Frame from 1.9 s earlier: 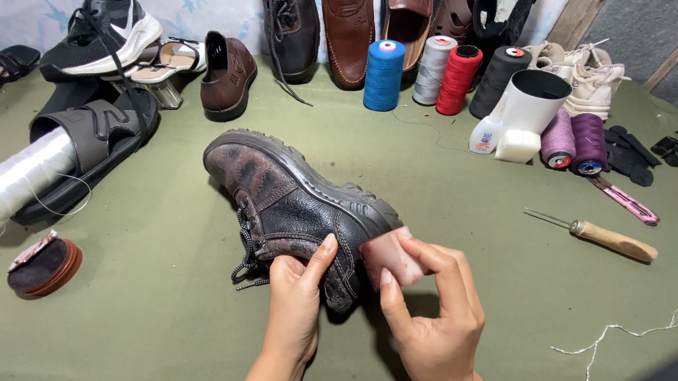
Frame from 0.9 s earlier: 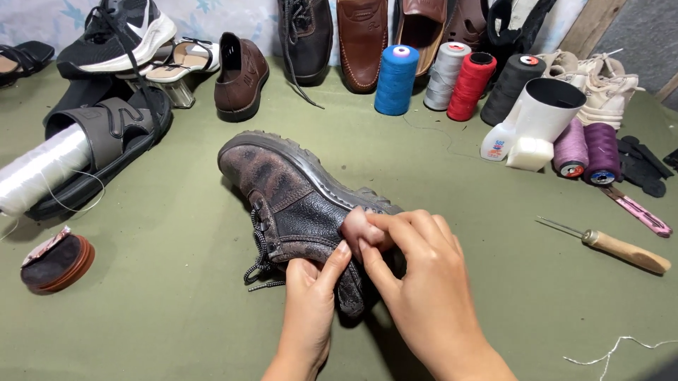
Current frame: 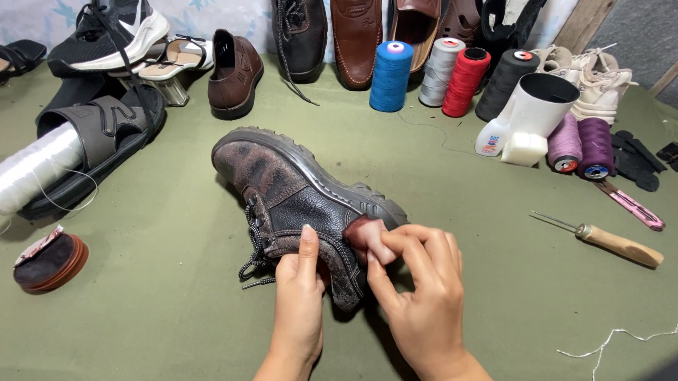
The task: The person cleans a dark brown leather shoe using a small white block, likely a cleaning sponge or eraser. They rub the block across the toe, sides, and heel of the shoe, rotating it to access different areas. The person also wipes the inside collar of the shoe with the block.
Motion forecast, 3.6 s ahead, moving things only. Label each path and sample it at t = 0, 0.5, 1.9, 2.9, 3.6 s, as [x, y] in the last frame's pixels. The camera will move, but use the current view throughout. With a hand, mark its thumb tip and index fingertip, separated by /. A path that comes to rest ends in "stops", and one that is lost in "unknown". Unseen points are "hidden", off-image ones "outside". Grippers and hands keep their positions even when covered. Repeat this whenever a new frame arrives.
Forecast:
left hand: [309, 230]/[319, 265] [318, 252]/[332, 245] [328, 257]/[330, 239] stops
right hand: [375, 253]/[380, 245] [375, 254]/[389, 235] [380, 253]/[394, 234] stops

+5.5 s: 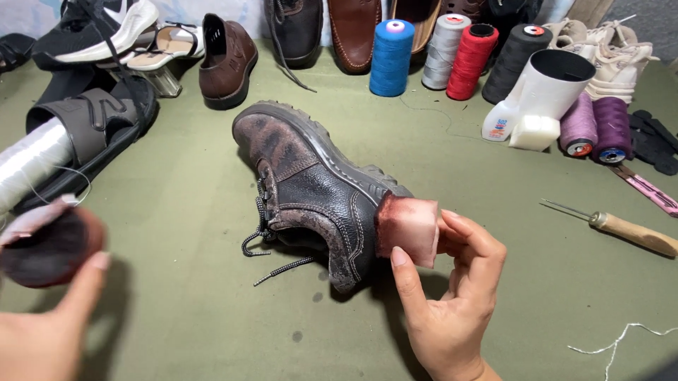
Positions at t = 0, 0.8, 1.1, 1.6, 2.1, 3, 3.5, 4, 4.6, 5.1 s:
small white sponge stained with polish: [407, 229] [303, 338] [295, 340] [282, 348] [280, 350] [281, 335] [297, 348] [310, 362] [319, 353] [316, 343]
round brown shoe polish tin: hidden [273, 311] [269, 313] [261, 318] [261, 317] [264, 334] [280, 345] [299, 354] [305, 337] [309, 340]
right hand: [400, 255]/[451, 221] [317, 358]/[326, 320] [293, 361]/[316, 325] [289, 356]/[283, 338] outside/[284, 338] [291, 362]/[291, 326] [334, 351]/[307, 330] [326, 350]/[312, 333] [328, 353]/[354, 354] [314, 350]/[360, 371]

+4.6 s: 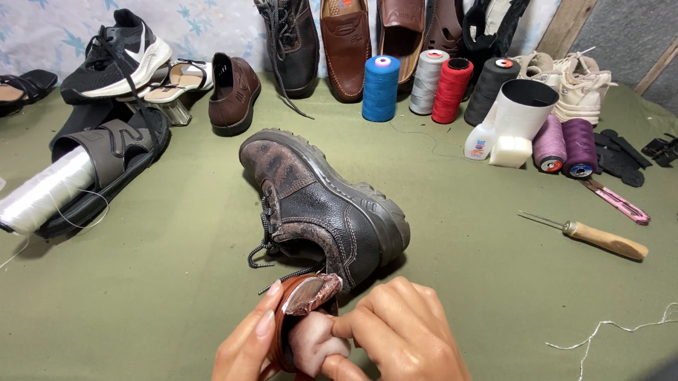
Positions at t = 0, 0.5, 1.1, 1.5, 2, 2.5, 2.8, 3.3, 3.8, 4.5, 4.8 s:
small white sponge stained with polish: [316, 341] [314, 336] [319, 333] [337, 326] [341, 343] [333, 348] [324, 346] [319, 341] [348, 316] [421, 251] [430, 246]
round brown shoe polish tin: [303, 316] [306, 316] [309, 316] [314, 316] [316, 319] [320, 318] [316, 320] [313, 318] [328, 286] [98, 262] [104, 256]
left hand: [293, 355]/[260, 313] [297, 341]/[269, 318] [335, 330]/[295, 299] [332, 340]/[341, 326] [346, 340]/[348, 327] [325, 339]/[317, 325] [312, 348]/[287, 330] [289, 350]/[295, 301] [322, 332]/[323, 302] [125, 264]/[29, 256] [264, 269]/[251, 253]
right hand: [323, 341]/[346, 343] [312, 342]/[353, 360] [317, 330]/[357, 361] [338, 360]/[353, 306] [359, 349]/[333, 321] [344, 345]/[347, 323] [330, 357]/[360, 342] [313, 347]/[351, 356] [351, 304]/[361, 341] [447, 252]/[452, 287] [454, 250]/[410, 256]

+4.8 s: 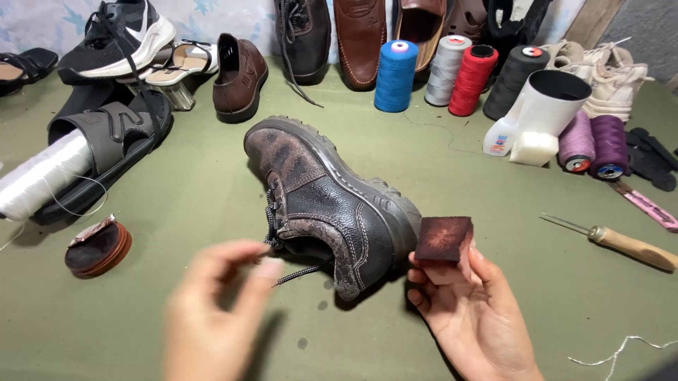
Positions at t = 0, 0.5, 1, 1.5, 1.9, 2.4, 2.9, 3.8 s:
dark brown leather lace-up shoe: [329, 203] [355, 177] [340, 169] [337, 170] stops
small white sponge stained with polish: [445, 247] [468, 224] [448, 181] [428, 194] [420, 208] [389, 239] [375, 242] [356, 268]
left hand: [269, 266]/[255, 249] [382, 209]/[376, 188] [354, 211]/[357, 194] [334, 197]/[344, 208] [341, 201]/[352, 187] [340, 202]/[351, 190] [339, 200]/[349, 190] [322, 190]/[342, 194]
right hand: [471, 251]/[422, 255] [495, 227]/[439, 221] [466, 186]/[460, 194] [424, 216]/[449, 197] [426, 215]/[444, 186] [387, 243]/[396, 218] [363, 244]/[375, 227] [349, 266]/[350, 254]

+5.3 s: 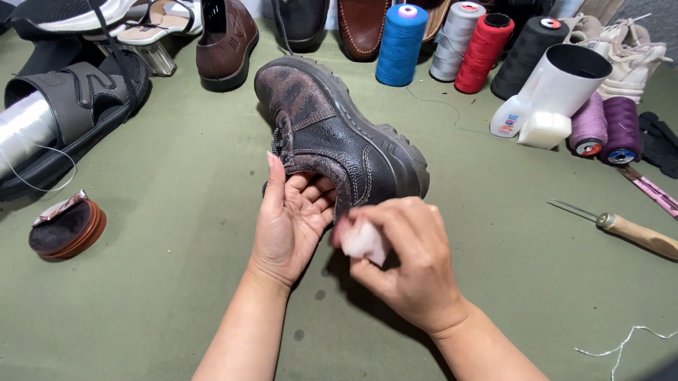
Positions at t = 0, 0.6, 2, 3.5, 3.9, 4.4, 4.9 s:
small white sponge stained with polish: [360, 237] [353, 243] [349, 228] [353, 232] [338, 259] [327, 253] [431, 185]
right hand: [354, 251]/[357, 222] [351, 252]/[353, 228] [351, 247]/[352, 213] [349, 245]/[348, 213] [337, 255]/[340, 227] [336, 250]/[338, 222] [425, 197]/[458, 171]

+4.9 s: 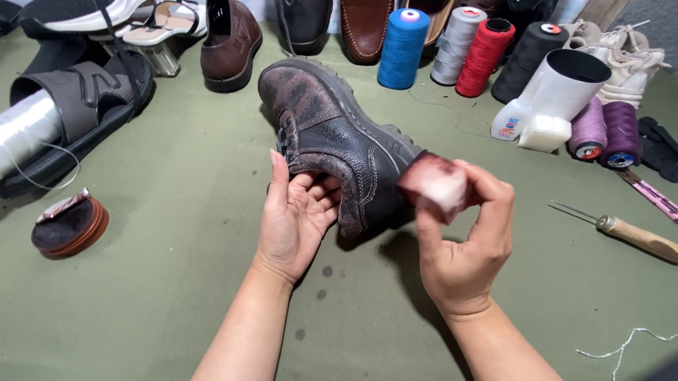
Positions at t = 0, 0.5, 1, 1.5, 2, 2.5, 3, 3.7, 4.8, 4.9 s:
dark brown leather lace-up shoe: [339, 144] [340, 144] [336, 144] [336, 138] [340, 144] [317, 138] [320, 139] [336, 137] stops
small white sponge stained with polish: [432, 184] [449, 187] [442, 191] [422, 199] [403, 208] [400, 201] [346, 174] [364, 179] [366, 181] [355, 191]
left hand: [272, 155]/[340, 160] [283, 153]/[340, 160] [341, 172]/[345, 159] [355, 173]/[336, 144] [301, 185]/[307, 133] [325, 202]/[251, 150] [329, 201]/[265, 158] [328, 208]/[272, 145] [331, 206]/[274, 144] [326, 206]/[274, 145]
right hand: [426, 196]/[459, 170] [458, 188]/[466, 172] [453, 187]/[454, 173] [432, 202]/[438, 190] [406, 216]/[428, 198] [399, 210]/[424, 191] [335, 175]/[353, 152] [342, 181]/[365, 160] [342, 184]/[361, 163] [336, 189]/[356, 167]

